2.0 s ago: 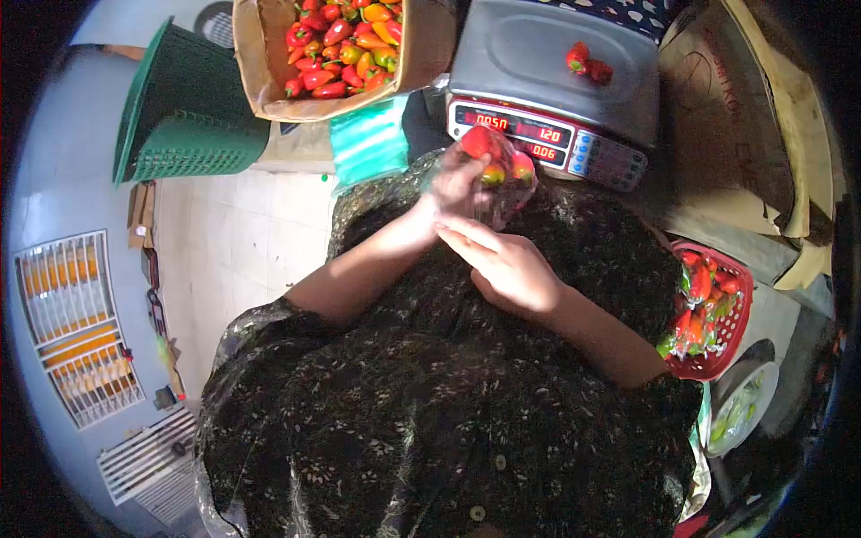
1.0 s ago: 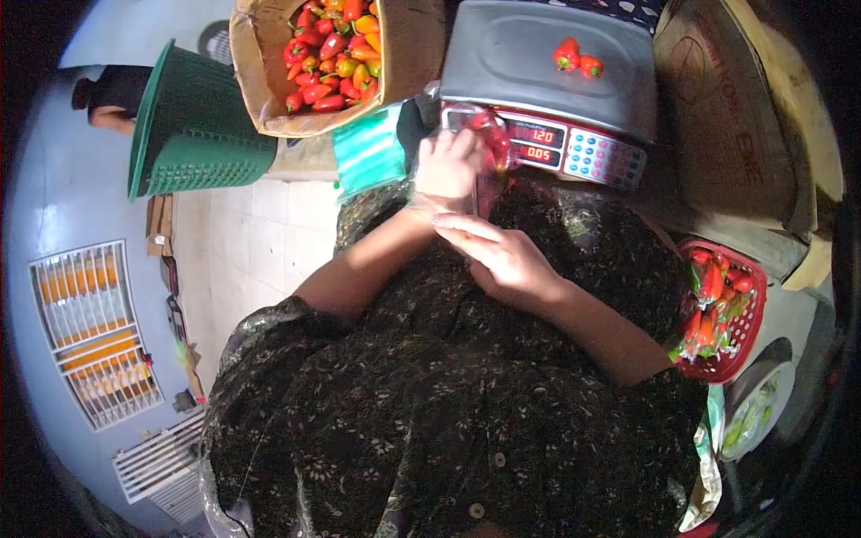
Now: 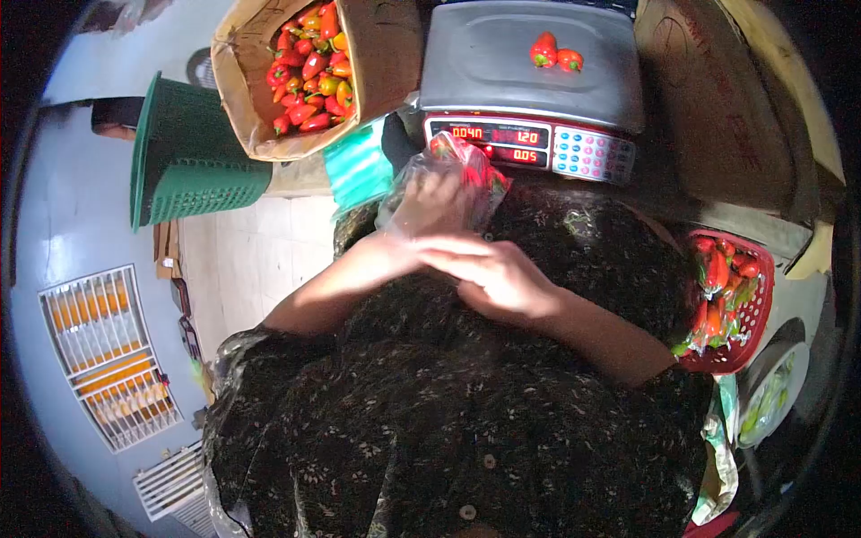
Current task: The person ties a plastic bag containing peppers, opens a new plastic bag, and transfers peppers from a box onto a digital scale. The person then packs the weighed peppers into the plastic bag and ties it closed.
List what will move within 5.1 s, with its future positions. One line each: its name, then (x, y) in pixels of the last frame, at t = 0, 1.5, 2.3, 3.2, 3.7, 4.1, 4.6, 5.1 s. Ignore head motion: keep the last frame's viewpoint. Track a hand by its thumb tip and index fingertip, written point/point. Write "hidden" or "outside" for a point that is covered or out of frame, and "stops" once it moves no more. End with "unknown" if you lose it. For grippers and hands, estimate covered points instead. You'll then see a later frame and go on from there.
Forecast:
clear plastic bag of peppers: (451, 186) (468, 169) (396, 327) (490, 252) (482, 263) (452, 269) (478, 276) (446, 307)
pair of red peppers: (554, 55) (479, 185) hidden hidden hidden hidden hidden hidden
left hand: (467, 227)/(472, 186) (487, 207)/(504, 181) (424, 350)/(411, 281) (472, 238)/(478, 220) (448, 259)/(460, 235) (458, 229)/(469, 167) (493, 288)/(512, 267) (484, 296)/(495, 285)
right hand: (465, 275)/(420, 250) (507, 199)/(487, 141) (361, 361)/(332, 303) (515, 207)/(465, 225) (440, 295)/(440, 266) (445, 262)/(441, 237) (451, 235)/(451, 191) (444, 311)/(452, 267)

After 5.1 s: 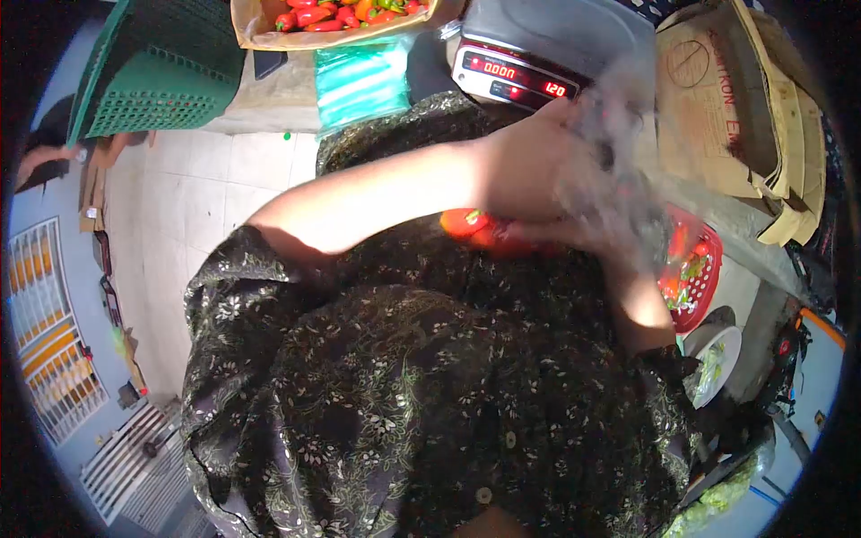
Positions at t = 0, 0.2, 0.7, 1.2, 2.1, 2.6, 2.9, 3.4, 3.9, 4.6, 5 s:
clear plastic bag of peppers: (518, 222) (499, 233) (514, 169) (567, 150) (565, 163) (518, 216) (524, 232) (544, 254) (467, 86) (536, 179) (435, 80)
left hand: (576, 208)/(587, 198) (579, 184)/(582, 179) (499, 134)/(529, 195) (514, 169)/(535, 123) (517, 194)/(544, 167) (494, 60)/(524, 60) (338, 1)/outside (465, 177)/(455, 167) (496, 166)/(519, 179) (485, 131)/(503, 118) (508, 120)/(526, 131)
right hand: (520, 224)/(509, 185) (502, 210)/(511, 170) (549, 139)/(555, 143) (579, 125)/(583, 128) (628, 101)/(595, 126) (488, 178)/(495, 202) (497, 187)/(505, 216) (485, 212)/(481, 212) (507, 108)/(509, 104) (557, 129)/(528, 140) (509, 89)/(493, 104)

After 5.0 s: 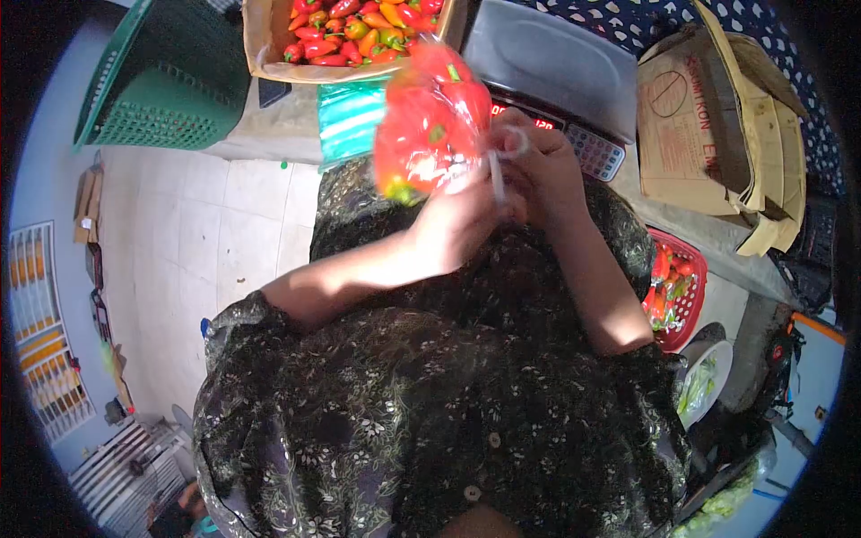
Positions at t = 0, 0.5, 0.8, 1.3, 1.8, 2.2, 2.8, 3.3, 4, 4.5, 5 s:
clear plastic bag of peppers: (433, 129) (487, 118) (433, 171) (440, 136) (483, 211) (476, 110) (455, 143) (451, 242) (485, 201) (498, 205) (449, 127)
left hand: (498, 166)/(515, 176) (486, 166)/(497, 195) (464, 162)/(470, 154) (489, 159)/(499, 191) (475, 169)/(464, 161) (481, 140)/(496, 159) (484, 206)/(498, 171) (458, 194)/(455, 179) (464, 154)/(464, 176) (473, 156)/(486, 172) (469, 165)/(472, 139)
right hand: (500, 138)/(485, 151) (504, 137)/(495, 139) (534, 175)/(501, 185) (504, 132)/(487, 149) (498, 157)/(486, 168) (498, 131)/(494, 158) (526, 210)/(507, 220) (479, 199)/(471, 200) (487, 147)/(478, 145) (485, 148)/(479, 147) (504, 152)/(476, 139)

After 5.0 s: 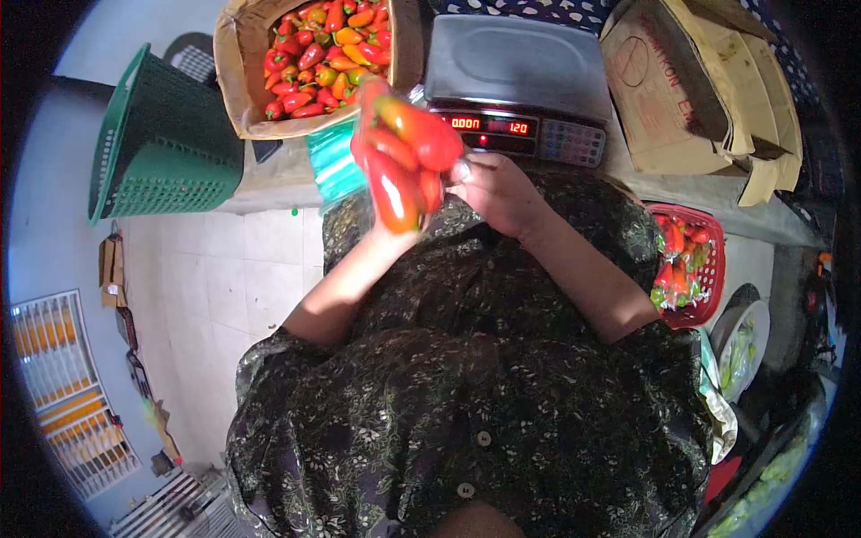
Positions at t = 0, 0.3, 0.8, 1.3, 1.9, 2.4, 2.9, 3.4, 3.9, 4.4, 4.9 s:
clear plastic bag of peppers: (404, 155) (390, 211) (410, 233) (454, 220) (472, 209) (475, 209) (476, 209) (478, 208) (478, 214) stops
left hand: (435, 185)/(432, 160) (435, 199)/(441, 160) (437, 181)/(454, 170) (442, 196)/(453, 186) (459, 190)/(457, 187) (462, 193)/(460, 188) (468, 189)/(465, 187) (469, 189)/(466, 184) (471, 193)/(468, 191) stops
right hand: (453, 167)/(428, 161) (453, 181)/(429, 186) (465, 187)/(457, 193) (470, 175)/(464, 166) (482, 187)/(484, 183) (480, 187)/(483, 186) (487, 184)/(484, 179) (483, 186)/(485, 183) stops

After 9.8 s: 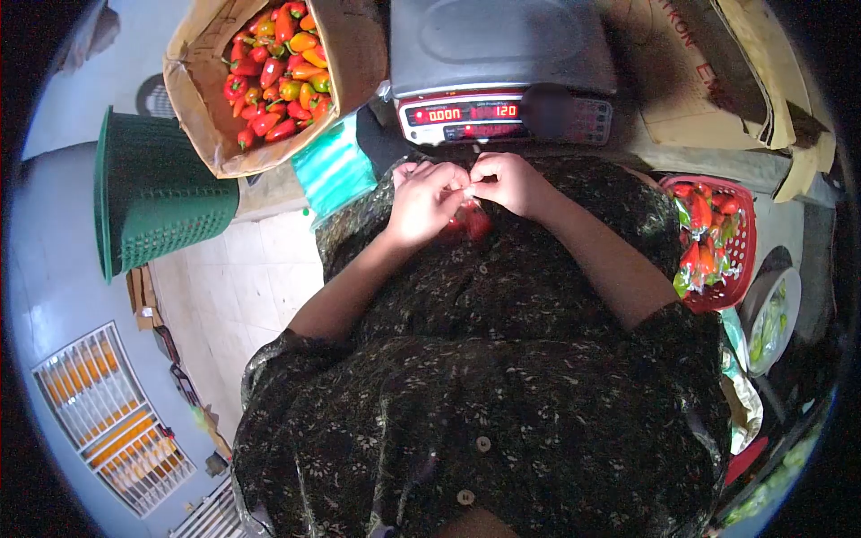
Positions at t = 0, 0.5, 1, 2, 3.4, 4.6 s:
left hand: (465, 194)/(462, 184) (462, 194)/(460, 186) (462, 200)/(454, 193) (467, 212)/(460, 202) (463, 203)/(460, 193) (462, 199)/(455, 190)
right hand: (470, 194)/(478, 189) (472, 191)/(474, 188) (472, 195)/(471, 198) (470, 216)/(476, 209) (464, 195)/(468, 189) (464, 192)/(466, 184)

